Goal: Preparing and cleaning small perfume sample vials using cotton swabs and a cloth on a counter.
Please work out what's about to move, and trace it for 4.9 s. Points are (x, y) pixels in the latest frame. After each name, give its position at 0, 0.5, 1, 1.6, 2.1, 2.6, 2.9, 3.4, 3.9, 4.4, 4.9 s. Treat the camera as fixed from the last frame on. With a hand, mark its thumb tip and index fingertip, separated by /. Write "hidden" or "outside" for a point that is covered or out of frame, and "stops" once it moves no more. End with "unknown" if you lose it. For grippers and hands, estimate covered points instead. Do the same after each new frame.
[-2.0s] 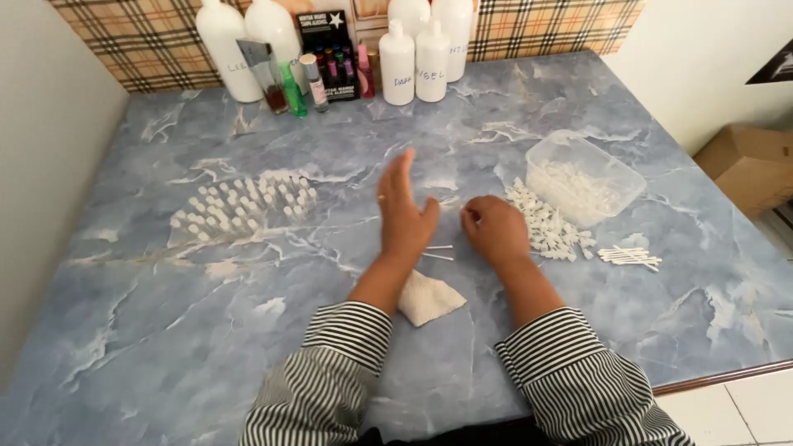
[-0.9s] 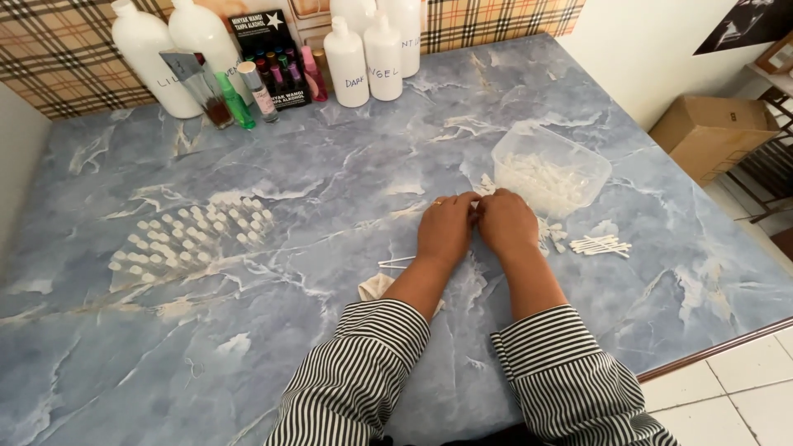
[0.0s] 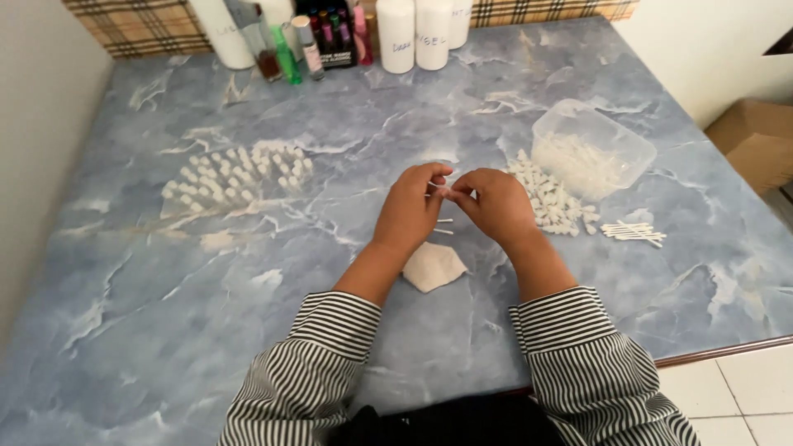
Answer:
cream cleaning cloth: (434, 266) (434, 266) (418, 255) (422, 221) (409, 242) (417, 249) (418, 253) (418, 256) (419, 283) (413, 276) (413, 276)
small clear sample vial: (444, 191) (389, 214) (378, 209) (373, 206) (395, 213) (403, 217) (404, 218) (402, 218) (383, 213) (403, 220) (406, 217)
white vial cap with stem: (435, 186) (376, 223) (365, 219) (360, 208) hidden hidden hidden hidden hidden hidden hidden
left hand: (443, 189)/(447, 171) (393, 216)/(389, 196) (384, 209)/(380, 191) (378, 208)/(374, 191) (395, 218)/(395, 203) (403, 220)/(402, 207) (408, 219)/(404, 207) (404, 217)/(400, 204) (384, 208)/(384, 190) (410, 230)/(399, 190) (405, 225)/(399, 200)
right hand: (452, 194)/(456, 190) (423, 222)/(418, 209) (417, 231)/(414, 228) (434, 196)/(435, 191) (404, 219)/(408, 207) (413, 222)/(415, 212) (414, 226)/(415, 217) (408, 232)/(412, 224) (396, 249)/(402, 250) (407, 220)/(406, 212) (406, 218)/(406, 205)

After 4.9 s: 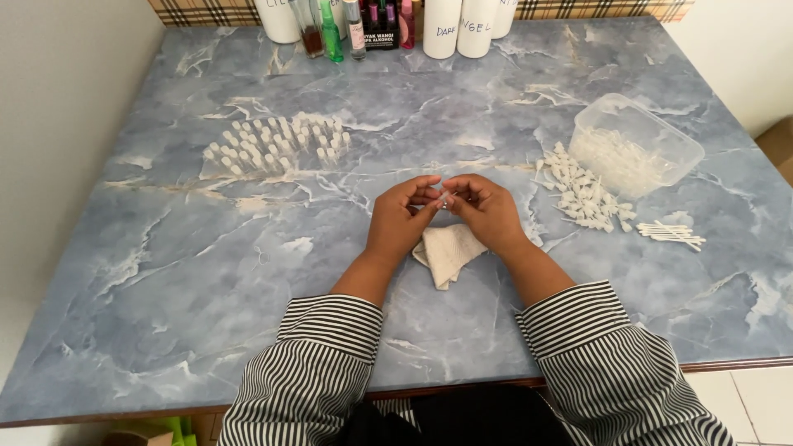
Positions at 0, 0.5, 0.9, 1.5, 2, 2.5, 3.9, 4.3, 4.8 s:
small clear sample vial: (442, 197) (424, 186) (425, 189) (435, 192) (433, 192) hidden hidden (439, 167) (435, 161)
white vial cap with stem: hidden (404, 203) (406, 205) hidden hidden hidden hidden (446, 166) (449, 160)
left hand: (441, 204)/(437, 179) (423, 191)/(431, 169) (428, 192)/(433, 176) (441, 202)/(442, 182) (434, 202)/(438, 180) (434, 182)/(425, 148) (438, 183)/(436, 183) (441, 170)/(437, 160) (435, 164)/(435, 146)
right hand: (442, 198)/(443, 184) (454, 218)/(456, 210) (467, 190)/(470, 194) (458, 190)/(462, 195) (449, 200)/(454, 179) (460, 158)/(454, 146) (442, 177)/(428, 161) (442, 168)/(440, 155) (452, 158)/(455, 154)

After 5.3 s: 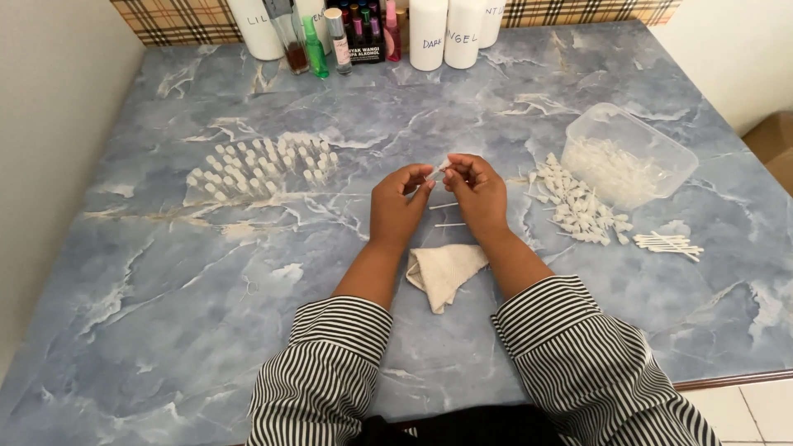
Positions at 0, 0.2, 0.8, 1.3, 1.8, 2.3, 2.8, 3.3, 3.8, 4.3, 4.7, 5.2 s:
small clear sample vial: (434, 173) (435, 175) (435, 171) (438, 173) (439, 172) (434, 174) (435, 190) (405, 180) (294, 219) (314, 200) stops
white vial cap with stem: (444, 165) (440, 164) (436, 159) (443, 160) (445, 158) (437, 163) (435, 179) (409, 170) (290, 206) (312, 189) (312, 185) hidden
left hand: (434, 183)/(430, 168) (435, 183)/(431, 168) (437, 181)/(434, 166) (440, 184)/(433, 165) (436, 182)/(433, 166) (435, 186)/(431, 166) (433, 196)/(430, 182) (407, 190)/(402, 171) (293, 224)/(284, 212) (311, 208)/(305, 194) (311, 202)/(308, 193) (310, 200)/(306, 189)
right hand: (448, 172)/(450, 157) (445, 173)/(448, 159) (440, 172)/(441, 160) (450, 170)/(449, 150) (446, 175)/(453, 149) (439, 178)/(442, 168) (440, 192)/(439, 184) (414, 184)/(415, 176) (305, 222)/(300, 209) (326, 213)/(321, 190) (322, 214)/(315, 189) (320, 215)/(314, 191)

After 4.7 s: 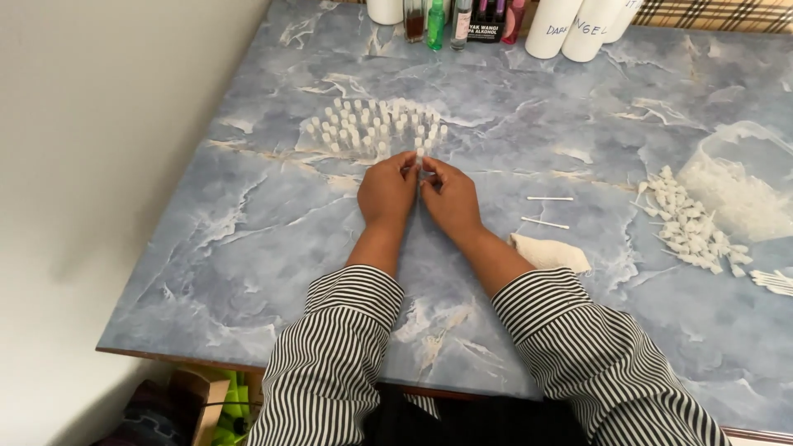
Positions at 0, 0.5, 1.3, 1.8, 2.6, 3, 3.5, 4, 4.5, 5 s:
left hand: (416, 170)/(414, 160) (416, 167)/(413, 156) (413, 171)/(401, 170) (482, 168)/(469, 155) (549, 226)/(544, 182) (548, 225)/(544, 183) (544, 226)/(540, 182) (547, 225)/(538, 181) stops
right hand: (423, 183)/(422, 157) (420, 183)/(420, 160) (427, 181)/(426, 158) (514, 183)/(518, 160) (534, 209)/(542, 190) (535, 211)/(543, 189) (532, 212)/(538, 188) (537, 206)/(540, 184) (538, 210)/(546, 187) (558, 199)/(565, 183)

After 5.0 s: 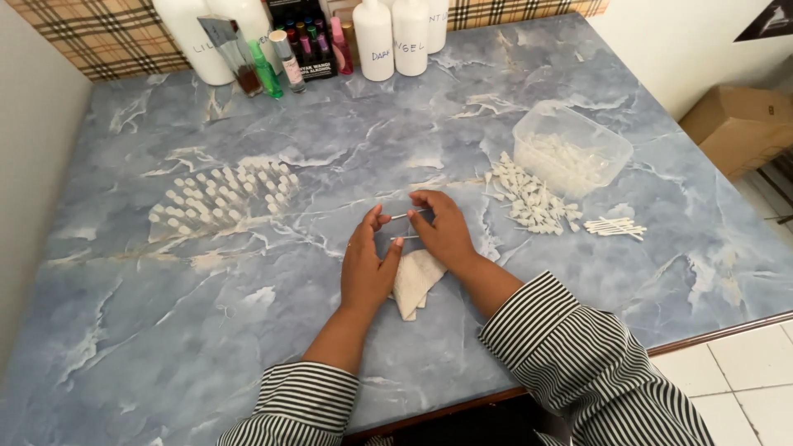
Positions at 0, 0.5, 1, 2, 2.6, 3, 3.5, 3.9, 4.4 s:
small clear sample vial: hidden hidden hidden hidden hidden hidden (440, 183) (383, 214) (380, 207)
white vial cap with stem: hidden hidden hidden (566, 152) (571, 147) (582, 139) hidden hidden hidden
left hand: (399, 242)/(378, 206) (408, 251)/(385, 211) (410, 244)/(402, 209) (564, 161)/(561, 158) (570, 151)/(567, 155) (578, 145)/(582, 122) (440, 184)/(430, 166) (393, 216)/(383, 194) (391, 211)/(384, 192)
right hand: (409, 212)/(411, 196) (430, 198)/(430, 177) (408, 229)/(404, 225) (567, 161)/(564, 150) (574, 153)/(564, 146) (577, 138)/(581, 120) (446, 186)/(439, 165) (400, 219)/(390, 199) (416, 205)/(408, 189)

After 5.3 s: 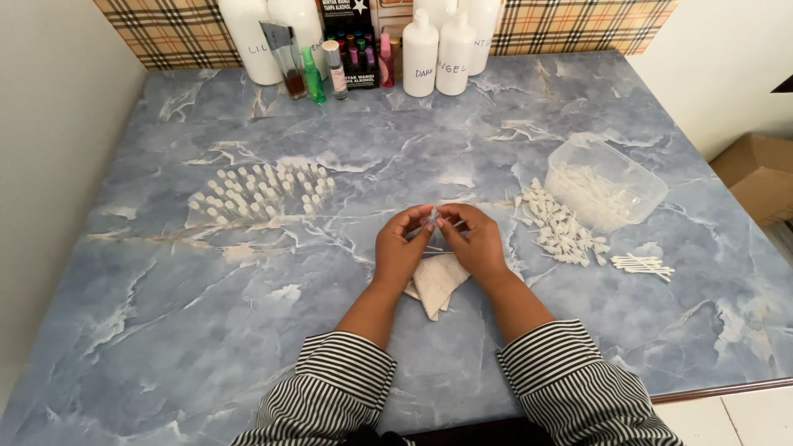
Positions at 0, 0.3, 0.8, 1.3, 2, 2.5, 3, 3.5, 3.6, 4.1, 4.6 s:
white vial cap with stem: hidden (460, 223) (461, 220) (456, 223) (449, 225) (454, 220) (454, 224) (452, 222) (452, 222) (444, 218) (441, 219)

